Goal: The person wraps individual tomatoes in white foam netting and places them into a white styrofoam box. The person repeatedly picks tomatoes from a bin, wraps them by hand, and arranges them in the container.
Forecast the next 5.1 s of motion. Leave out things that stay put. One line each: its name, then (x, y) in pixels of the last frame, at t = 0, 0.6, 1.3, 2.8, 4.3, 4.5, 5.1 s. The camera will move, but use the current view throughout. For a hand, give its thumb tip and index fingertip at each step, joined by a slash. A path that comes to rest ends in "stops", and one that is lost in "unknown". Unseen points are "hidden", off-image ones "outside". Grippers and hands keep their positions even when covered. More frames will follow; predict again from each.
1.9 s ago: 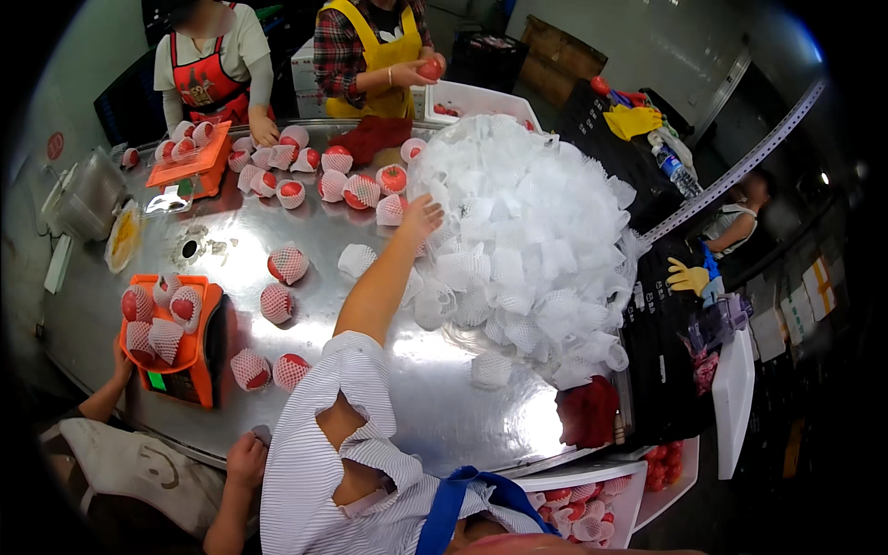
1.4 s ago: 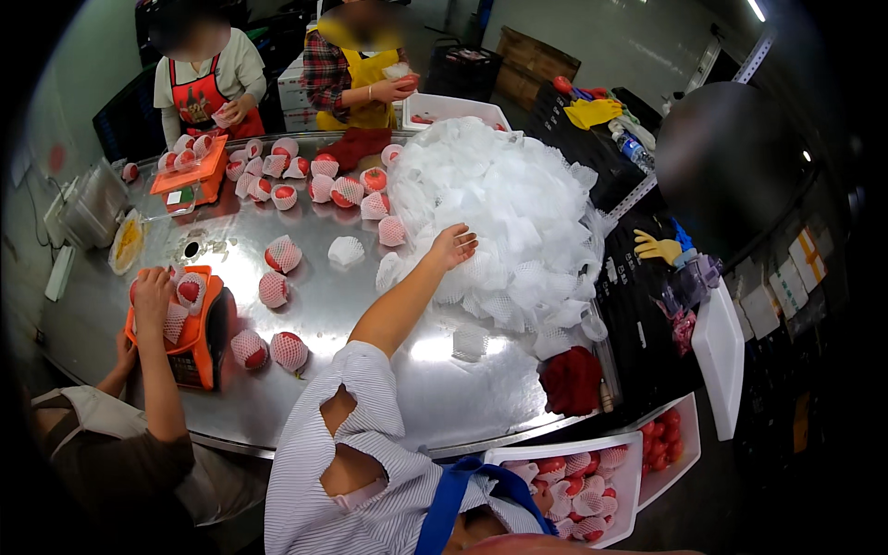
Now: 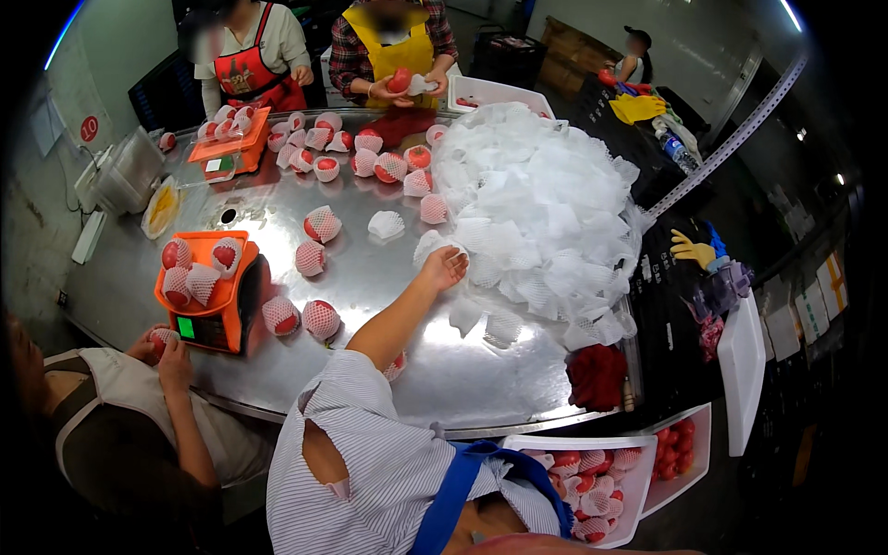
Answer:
large red tomato: hidden hidden (515, 534) (542, 460) (550, 490) (562, 493) (591, 499)
white foam net sleeve: hidden hidden (523, 536) (531, 487) (568, 496) (571, 498) (593, 513)
left hand: (450, 246)/(456, 251) (549, 343)/(543, 359) (510, 484)/(510, 480) (526, 475)/(554, 456) (550, 497)/(548, 465) (561, 504)/(556, 466) (595, 512)/(590, 484)
right hand: (550, 479)/(545, 480) (548, 484)/(543, 482) (541, 525)/(543, 520) (525, 467)/(547, 443) (577, 487)/(572, 482) (577, 490)/(572, 482) (611, 494)/(594, 479)

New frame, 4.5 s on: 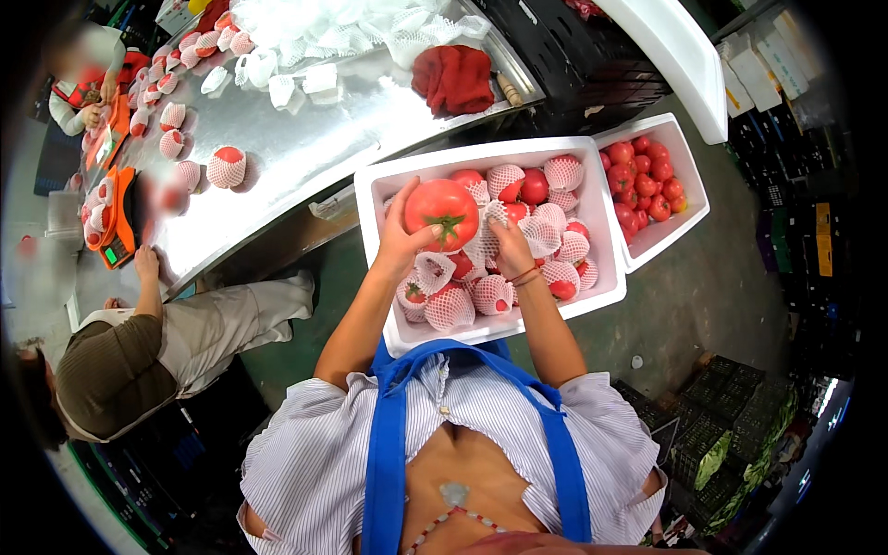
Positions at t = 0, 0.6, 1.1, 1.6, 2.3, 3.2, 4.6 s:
large red tomato: (441, 215) (492, 216) (501, 211) (493, 229) (518, 232) (515, 235) (558, 236)
white foam net sleeve: (490, 233) (518, 244) (527, 202) (531, 198) (556, 204) (552, 201) (589, 230)
left hand: (440, 229)/(420, 182) (498, 231)/(470, 191) (482, 211)/(473, 189) (485, 243)/(464, 199) (512, 266)/(481, 205) (529, 257)/(483, 208) (553, 249)/(528, 211)
right hand: (490, 219)/(480, 211) (524, 206)/(494, 192) (531, 211)/(509, 187) (529, 208)/(513, 185) (545, 221)/(527, 187) (548, 201)/(518, 188) (593, 241)/(553, 215)

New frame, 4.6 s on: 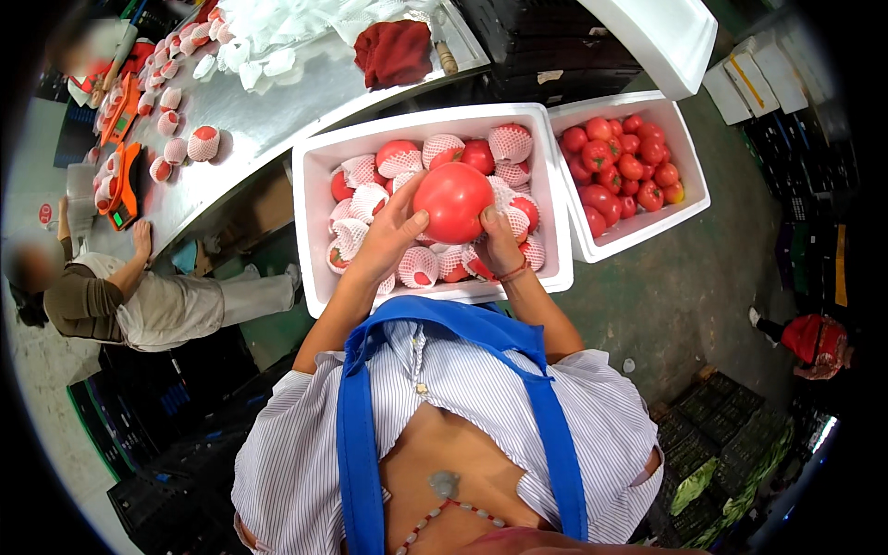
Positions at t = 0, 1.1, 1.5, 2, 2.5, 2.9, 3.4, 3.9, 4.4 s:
large red tomato: (454, 203) (436, 204) (440, 199) (478, 197) (477, 197) (472, 194) (481, 199) (473, 192) (445, 195)
white foam net sleeve: (499, 198) (504, 202) (502, 191) (490, 246) (488, 248) (483, 244) (484, 253) (479, 243) (486, 224)
left hand: (428, 214)/(426, 176) (402, 187)/(440, 186) (403, 179)/(435, 176) (448, 200)/(448, 170) (458, 198)/(450, 172) (454, 185)/(446, 167) (457, 187)/(458, 167) (444, 182)/(447, 160) (424, 225)/(425, 156)
right hand: (492, 208)/(465, 182) (494, 195)/(475, 182) (497, 184)/(481, 172) (517, 180)/(462, 187) (509, 185)/(457, 193) (502, 189)/(452, 196) (510, 193)/(453, 198) (510, 195)/(469, 186) (443, 241)/(491, 171)

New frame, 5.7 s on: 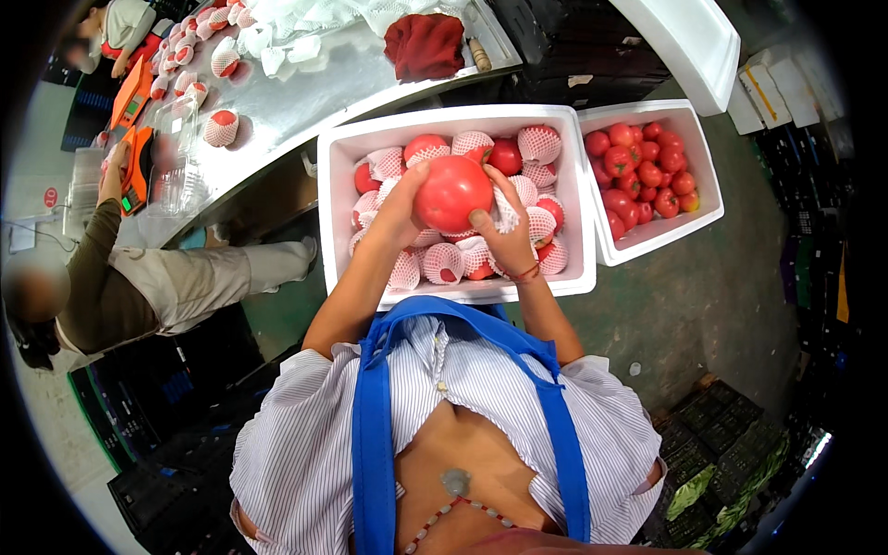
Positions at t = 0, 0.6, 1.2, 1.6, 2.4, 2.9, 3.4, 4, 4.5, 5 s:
large red tomato: (452, 194) (369, 166) (324, 151) (354, 152) (651, 199) hidden hidden hidden hidden hidden
white foam net sleeve: (504, 212) (418, 181) (329, 183) (356, 195) (637, 218) (437, 182) (457, 181) (462, 185) (467, 181) (453, 179)
white foam net sleeve: (396, 195) (396, 195) (396, 195) (396, 195) (396, 195) (396, 195) (401, 197) (405, 213) (450, 193) (429, 202)
left hand: (427, 168)/(443, 162) (330, 151)/(369, 147) (312, 130)/(344, 123) (331, 128)/(369, 125) (394, 202)/(401, 198) (406, 234)/(398, 198) (381, 214)/(385, 209) (404, 207)/(391, 183) (391, 185)/(394, 180) (347, 177)/(378, 168)
right hand: (471, 215)/(487, 171) (397, 174)/(400, 150) (323, 179)/(328, 139) (356, 188)/(344, 152) (660, 208)/(652, 198) (437, 198)/(448, 162) (418, 209)/(413, 187) (417, 225)/(421, 217) (483, 188)/(484, 180) (449, 197)/(435, 185)

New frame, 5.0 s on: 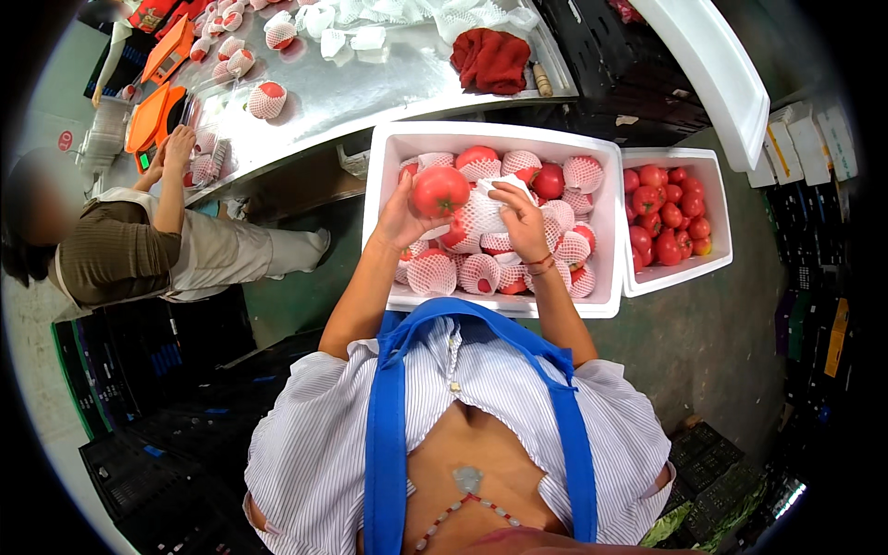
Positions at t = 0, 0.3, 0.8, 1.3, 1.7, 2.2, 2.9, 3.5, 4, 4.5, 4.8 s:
white foam net sleeve: (509, 193) (512, 194) (524, 197) (517, 196) (511, 197) (497, 201) (497, 207) (508, 202) (501, 204) (503, 203) (496, 201)
smaller red tomato: (440, 191) (462, 196) (488, 207) (478, 203) (441, 184) (442, 222) (450, 216) (446, 221) (450, 228) (460, 234) (470, 240)
white foam net sleeve: (484, 211) (500, 213) (535, 224) (528, 215) (476, 227) (486, 203) (485, 206) (494, 213) (493, 217) (496, 215) (483, 211)
left hand: (408, 172)/(438, 170) (440, 183)/(454, 167) (448, 214)/(455, 167) (479, 237)/(485, 183) (409, 169)/(450, 168) (425, 196)/(452, 185) (430, 190)/(463, 204) (426, 193)/(464, 203) (436, 198)/(478, 222) (443, 206)/(478, 226) (464, 217)/(480, 226)
right hand: (503, 210)/(491, 196) (484, 206)/(480, 189) (517, 197)/(485, 185) (506, 194)/(475, 193) (499, 208)/(489, 205) (507, 177)/(486, 178) (500, 224)/(507, 190) (507, 216)/(497, 199) (506, 203)/(480, 190) (504, 209)/(487, 194) (486, 226)/(471, 215)

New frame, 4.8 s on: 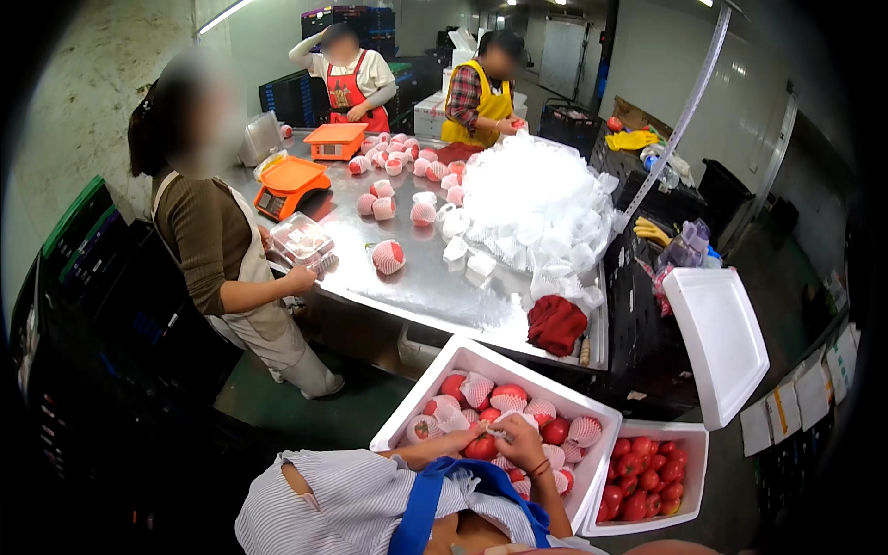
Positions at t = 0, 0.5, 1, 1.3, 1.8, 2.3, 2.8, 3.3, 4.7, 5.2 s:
white foam net sleeve: (516, 425) (519, 428) (518, 426) (517, 427) (522, 425) (523, 427) (517, 426) (532, 424) (521, 408) (517, 406)
smaller red tomato: (480, 445) (482, 445) (484, 445) (479, 441) (487, 425) (493, 410) (497, 406) (485, 392) (485, 398) (466, 378)
white foam net sleeve: (502, 429) (506, 432) (503, 429) (500, 431) (495, 423) (498, 407) (500, 403) (483, 391) (490, 392) (461, 379)
left hand: (486, 427)/(492, 440) (485, 446)/(489, 452) (490, 438)/(495, 434) (480, 442)/(490, 444) (487, 413)/(494, 416) (481, 396)/(494, 403) (479, 393)/(492, 395) (470, 378)/(484, 377) (480, 403)/(480, 382) (463, 370)/(474, 371)
right hand: (500, 439)/(494, 427) (490, 453)/(485, 442) (496, 443)/(492, 432) (488, 455)/(484, 443) (505, 449)/(513, 436) (508, 437)/(515, 438) (511, 425)/(521, 418) (498, 428)/(500, 420) (494, 405)/(495, 401) (469, 396)/(481, 378)

